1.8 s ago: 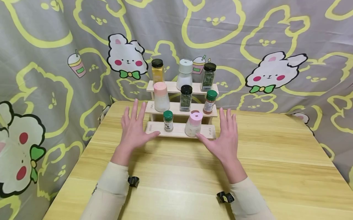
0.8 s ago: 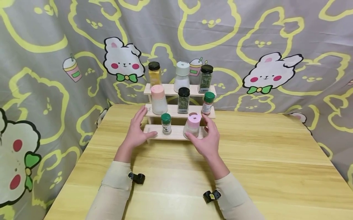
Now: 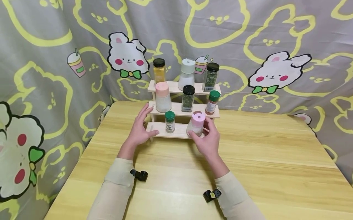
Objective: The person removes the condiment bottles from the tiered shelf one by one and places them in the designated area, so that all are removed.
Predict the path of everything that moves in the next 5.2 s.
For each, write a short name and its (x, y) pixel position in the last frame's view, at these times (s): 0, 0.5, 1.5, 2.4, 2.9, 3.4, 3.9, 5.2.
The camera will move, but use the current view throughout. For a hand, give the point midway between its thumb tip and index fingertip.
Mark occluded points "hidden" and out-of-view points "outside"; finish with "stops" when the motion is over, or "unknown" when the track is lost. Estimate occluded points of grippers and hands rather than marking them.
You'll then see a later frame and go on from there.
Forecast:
glass shaker with lilac-pink lid: (196, 124) (196, 124) (197, 124) (213, 127) (223, 127) (230, 126) (233, 123) (233, 118)
right hand: (196, 124) (196, 124) (196, 123) (213, 126) (223, 127) (230, 125) (234, 123) (234, 117)

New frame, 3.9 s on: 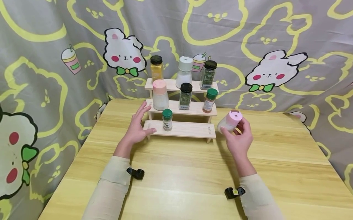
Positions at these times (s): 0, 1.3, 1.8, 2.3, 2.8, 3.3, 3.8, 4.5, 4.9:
glass shaker with lilac-pink lid: (231, 122) (229, 116) stops
right hand: (231, 122) (231, 115) (230, 114) (231, 114) (230, 113) (231, 113) (231, 114) (232, 113) (234, 114)

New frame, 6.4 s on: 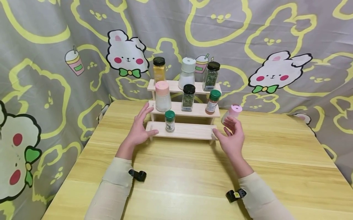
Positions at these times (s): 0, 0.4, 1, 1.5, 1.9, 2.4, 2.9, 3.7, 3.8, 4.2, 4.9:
right hand: (222, 123) (216, 125) (206, 126) (196, 126) (188, 124) (181, 122) (177, 120) (171, 120) stops

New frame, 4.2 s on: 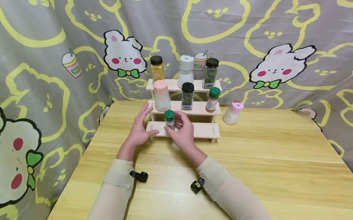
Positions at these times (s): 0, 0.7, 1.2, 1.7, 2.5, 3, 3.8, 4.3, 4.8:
small green-capped jar of pale spice: (170, 120) (169, 121) (170, 122) (175, 123) (181, 124) (185, 123) (195, 124) (202, 124) (210, 124)
right hand: (169, 120) (168, 120) (169, 122) (173, 122) (180, 122) (184, 122) (194, 124) (201, 124) (210, 124)

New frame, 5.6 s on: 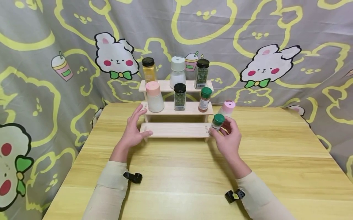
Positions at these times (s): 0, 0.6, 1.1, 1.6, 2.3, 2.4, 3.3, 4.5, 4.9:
small green-capped jar of pale spice: (217, 123) (226, 123) (235, 124) (238, 124) (242, 122) (242, 122) (244, 119) (246, 116) (245, 115)
right hand: (217, 123) (227, 124) (235, 123) (238, 123) (243, 122) (243, 121) (244, 118) (248, 115) (247, 113)

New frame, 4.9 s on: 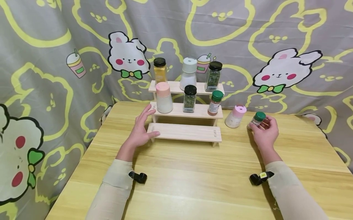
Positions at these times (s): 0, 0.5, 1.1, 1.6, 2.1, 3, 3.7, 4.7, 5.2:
right hand: (259, 119) (259, 118) (259, 119) (262, 122) (262, 123) (254, 123) (248, 120) (238, 113) (231, 110)

